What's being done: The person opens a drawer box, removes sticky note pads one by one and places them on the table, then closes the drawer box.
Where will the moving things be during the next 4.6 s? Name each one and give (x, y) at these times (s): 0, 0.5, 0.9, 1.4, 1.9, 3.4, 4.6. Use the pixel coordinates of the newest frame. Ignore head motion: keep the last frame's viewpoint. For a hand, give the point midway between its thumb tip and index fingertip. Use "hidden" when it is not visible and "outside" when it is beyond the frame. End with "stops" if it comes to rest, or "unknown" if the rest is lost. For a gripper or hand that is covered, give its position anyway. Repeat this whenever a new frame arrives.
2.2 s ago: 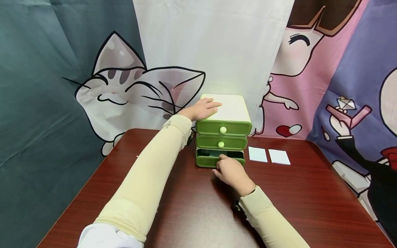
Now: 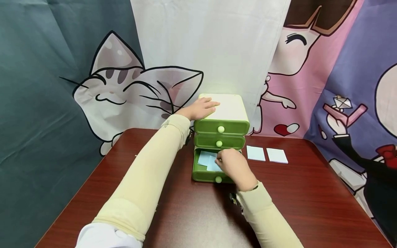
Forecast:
light blue sticky note pad: (213, 164) (213, 164) (212, 164) (215, 165) (222, 157) (256, 170) (255, 171)
right hand: (216, 165) (222, 167) (223, 169) (222, 170) (229, 159) (263, 171) (262, 174)

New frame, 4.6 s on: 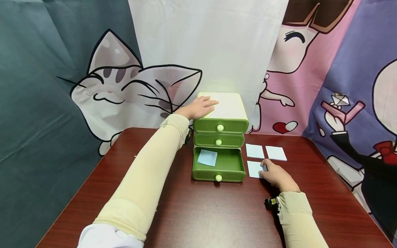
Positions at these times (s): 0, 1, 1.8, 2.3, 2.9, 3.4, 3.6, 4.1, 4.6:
light blue sticky note pad: (207, 158) (207, 158) (205, 158) (206, 162) (207, 163) (226, 158) (236, 157) (257, 154) (276, 161)
right hand: (262, 171) (238, 155) (204, 163) (208, 167) (213, 167) (228, 163) (238, 161) (258, 158) (279, 169)

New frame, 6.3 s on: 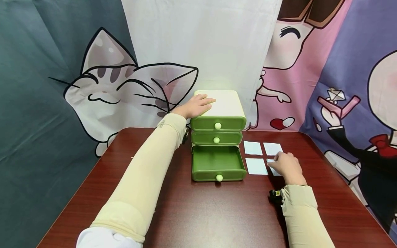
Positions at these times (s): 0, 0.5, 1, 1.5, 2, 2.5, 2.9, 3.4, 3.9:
green plastic drawer with round knob: (219, 172) (219, 172) (218, 171) (217, 169) (216, 159) (216, 155) (215, 151) stops
right hand: (271, 165) (245, 160) (219, 179) (216, 179) (214, 169) (213, 162) (213, 159) (213, 157) unknown

